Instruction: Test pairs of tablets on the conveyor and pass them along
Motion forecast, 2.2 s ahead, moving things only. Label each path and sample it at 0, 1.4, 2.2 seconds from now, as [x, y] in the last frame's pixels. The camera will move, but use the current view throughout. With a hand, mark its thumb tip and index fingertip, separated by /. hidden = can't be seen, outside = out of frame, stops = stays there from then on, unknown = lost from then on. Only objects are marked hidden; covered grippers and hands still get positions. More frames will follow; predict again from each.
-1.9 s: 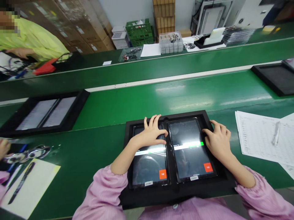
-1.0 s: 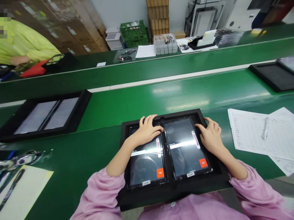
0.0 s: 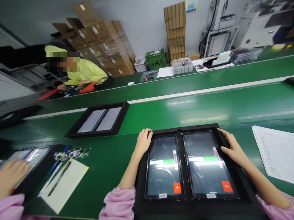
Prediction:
left hand: [149, 132]/[152, 132] [143, 167]/[138, 152] [147, 183]/[135, 165]
right hand: [221, 145]/[218, 129] [243, 156]/[247, 173] [211, 195]/[201, 187]

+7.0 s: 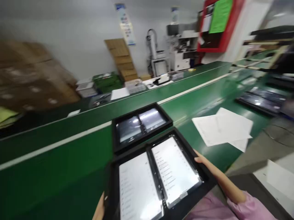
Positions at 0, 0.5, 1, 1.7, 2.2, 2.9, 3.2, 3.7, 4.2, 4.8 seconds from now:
right hand: [194, 157]/[186, 151] [171, 195]/[162, 180] [179, 162]/[174, 168] [175, 173]/[171, 178] [175, 163]/[171, 167] [175, 153]/[179, 154] [165, 147]/[163, 147] [166, 149]/[168, 151] [171, 141]/[172, 147] [178, 139]/[176, 141]

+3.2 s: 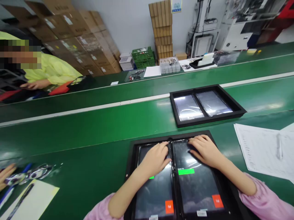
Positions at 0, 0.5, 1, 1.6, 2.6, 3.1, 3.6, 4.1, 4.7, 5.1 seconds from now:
left hand: [166, 158]/[165, 155] [172, 171]/[168, 162] [161, 153]/[162, 151] [167, 147]/[168, 143] [164, 155]/[167, 148] [160, 148]/[167, 141] [161, 149]/[169, 141] [162, 147]/[168, 140] [159, 145]/[168, 142] [160, 156]/[168, 143]
right hand: [190, 146]/[188, 144] [192, 151]/[193, 151] [200, 143]/[197, 149] [208, 142]/[203, 143] [201, 135]/[195, 137] [198, 133]/[198, 137] [199, 133]/[198, 137] [199, 137]/[198, 138] [199, 142]/[195, 143] [198, 148]/[193, 151]

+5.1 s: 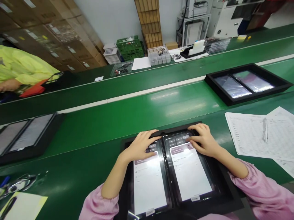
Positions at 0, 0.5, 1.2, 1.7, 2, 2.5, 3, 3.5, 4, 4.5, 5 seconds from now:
left hand: [154, 151]/[161, 138] [156, 146]/[161, 138] [162, 170]/[162, 147] [160, 166]/[165, 151] [159, 148]/[164, 150] [159, 149]/[163, 149] [159, 148]/[163, 149] [160, 148]/[164, 140] [161, 149]/[164, 138] [159, 145]/[165, 135] [133, 166]/[143, 133]
right hand: [191, 140]/[187, 143] [193, 137]/[191, 140] [202, 143]/[197, 148] [206, 143]/[200, 143] [206, 143]/[200, 142] [206, 142]/[199, 140] [206, 141]/[198, 140] [207, 141]/[198, 134] [207, 142]/[197, 134] [205, 138]/[198, 129] [205, 139]/[197, 128]

